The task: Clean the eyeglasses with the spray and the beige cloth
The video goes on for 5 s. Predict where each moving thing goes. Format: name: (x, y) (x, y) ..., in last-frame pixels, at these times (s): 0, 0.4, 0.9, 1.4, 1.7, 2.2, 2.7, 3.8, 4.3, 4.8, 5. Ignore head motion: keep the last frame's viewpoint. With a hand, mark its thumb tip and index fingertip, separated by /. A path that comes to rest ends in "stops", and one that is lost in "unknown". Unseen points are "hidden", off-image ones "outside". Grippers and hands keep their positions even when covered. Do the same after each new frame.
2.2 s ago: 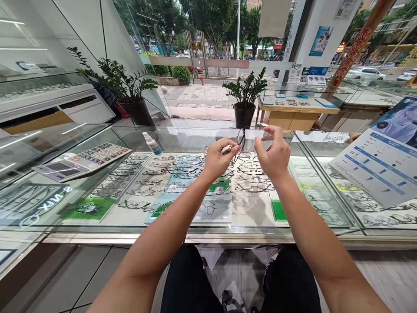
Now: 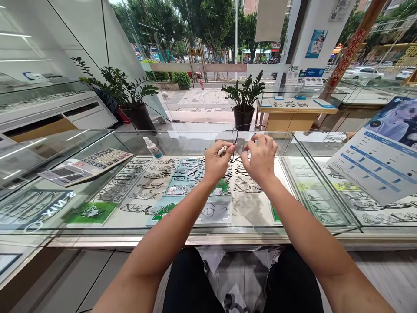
black-framed eyeglasses: (234, 144) (216, 134) (230, 143) (247, 137) (247, 137) (244, 139) (249, 135) (239, 147) (227, 153) (227, 152) (239, 142)
beige cloth: (222, 152) (215, 159) (218, 155) (214, 168) (214, 169) (211, 171) stops
small spray bottle: (152, 148) (152, 148) (152, 148) (152, 148) (152, 148) (152, 148) (152, 148) (212, 151) (217, 153) (218, 155) (219, 156)
left hand: (239, 144)/(234, 149) (219, 133)/(217, 139) (233, 141)/(230, 145) (225, 143)/(225, 142) (220, 152)/(219, 144) (202, 139)/(195, 129) (169, 147)/(152, 142) (207, 127)/(215, 156) (221, 136)/(219, 160) unknown
right hand: (245, 151)/(244, 152) (238, 151)/(241, 153) (228, 155)/(232, 143) (237, 146)/(238, 142) (239, 145)/(240, 140) (239, 146)/(239, 142) (241, 146)/(240, 142) (234, 152)/(230, 151) (227, 161)/(221, 163) (229, 159)/(222, 160) (237, 148)/(230, 146)

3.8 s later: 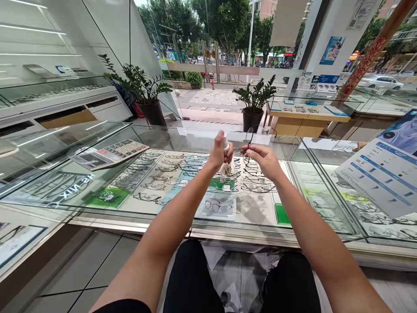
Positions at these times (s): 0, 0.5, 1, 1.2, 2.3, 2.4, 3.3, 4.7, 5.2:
black-framed eyeglasses: (250, 147) (239, 151) (239, 151) (250, 142) (252, 141) (255, 142) (253, 141) (255, 139) (259, 137)
beige cloth: (226, 170) (226, 170) (226, 170) (226, 170) (226, 170) (226, 170) (226, 170) (224, 154) (241, 161)
small spray bottle: (225, 148) (229, 151) (230, 152) (231, 153) (186, 128) (174, 124) (159, 146) stops
left hand: (223, 125)/(226, 153) (234, 135)/(229, 157) unknown
right hand: (245, 150)/(241, 150) (240, 158)/(232, 160) (241, 157)/(233, 157) (249, 147)/(241, 145) (251, 145)/(244, 142) (252, 145)/(245, 142) (252, 145)/(245, 143) (255, 142)/(247, 140) (256, 142)/(248, 139)

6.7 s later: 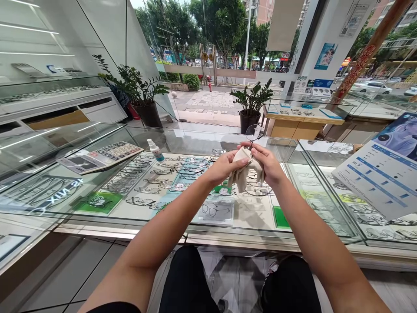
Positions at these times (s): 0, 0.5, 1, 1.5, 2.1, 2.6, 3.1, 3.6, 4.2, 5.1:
left hand: (251, 159)/(249, 160) (255, 162)/(250, 161) (256, 160)/(250, 161) (255, 164)/(248, 163) (252, 154)/(248, 154) (249, 155)/(245, 163) (254, 168)/(249, 164) (253, 157)/(251, 158) (253, 164)/(252, 160) (253, 159)/(252, 155)

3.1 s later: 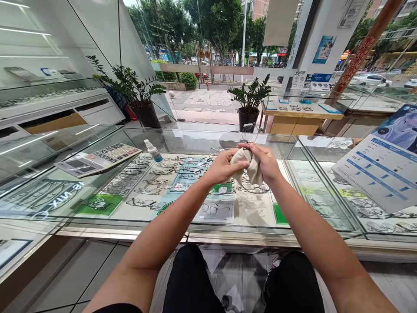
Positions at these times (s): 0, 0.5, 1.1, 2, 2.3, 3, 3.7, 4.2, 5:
black-framed eyeglasses: (248, 144) (247, 145) (248, 145) (247, 144) (245, 146) (246, 137) (236, 145) stops
beige cloth: (246, 165) (244, 168) (246, 166) (244, 167) (240, 168) (236, 157) (234, 157) (233, 159) (232, 164)
left hand: (252, 165)/(247, 162) (250, 154)/(249, 156) (251, 162)/(250, 158) (251, 157)/(250, 153) (244, 148)/(246, 154) (230, 136)/(235, 147) (240, 147)/(239, 152) (241, 148)/(235, 153) (242, 149)/(236, 150)
right hand: (249, 143)/(239, 146) (247, 147)/(235, 148) (249, 144)/(239, 146) (246, 145)/(236, 148) (245, 147)/(239, 159) (251, 142)/(242, 149) (241, 152)/(240, 163) (240, 157)/(237, 168) (237, 157)/(234, 169)

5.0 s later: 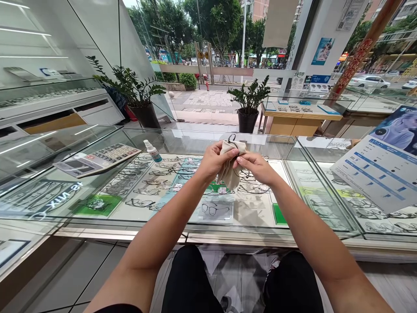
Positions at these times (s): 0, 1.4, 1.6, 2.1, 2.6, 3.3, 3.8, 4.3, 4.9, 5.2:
black-framed eyeglasses: (233, 146) (261, 138) (264, 137) (260, 145) (239, 149) (242, 144) (237, 142) (239, 139) stops
beige cloth: (231, 164) (236, 162) (248, 180) stops
left hand: (241, 150)/(235, 150) (234, 140)/(234, 150) (249, 157)/(249, 155) (248, 158)/(248, 148) (244, 157)/(239, 133) (239, 150)/(226, 135) (235, 147)/(216, 135) (234, 144)/(220, 131) stops
right hand: (236, 157)/(233, 170) (263, 134)/(257, 141) (268, 132)/(262, 140) (265, 135)/(260, 143) (250, 151)/(249, 164) (255, 149)/(254, 139) (246, 148)/(255, 134) (248, 145)/(257, 134) (246, 145)/(252, 134) (246, 145)/(253, 133)

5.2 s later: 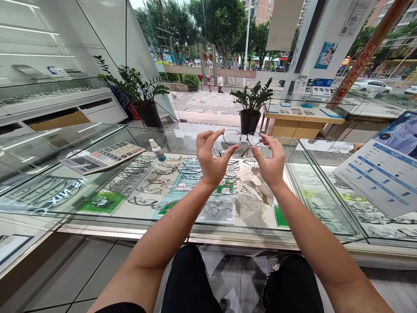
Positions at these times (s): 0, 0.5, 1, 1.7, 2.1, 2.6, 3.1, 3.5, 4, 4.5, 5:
left hand: (239, 144)/(224, 130) (240, 144)/(228, 131) (240, 144)/(228, 132) (241, 146)/(227, 133) (239, 145)/(227, 131) (239, 145)/(224, 129) (237, 145)/(222, 130) (236, 144)/(222, 129) (237, 145)/(223, 129) (237, 145)/(223, 128) (247, 153)/(238, 134)
right hand: (251, 147)/(258, 135) (254, 145)/(264, 131) (255, 145)/(264, 132) (254, 147)/(260, 136) (254, 147)/(263, 133) (253, 149)/(264, 132) (266, 142)/(263, 133) (267, 139)/(261, 135) (266, 139)/(255, 138) (264, 139)/(253, 139) (253, 146)/(251, 150)

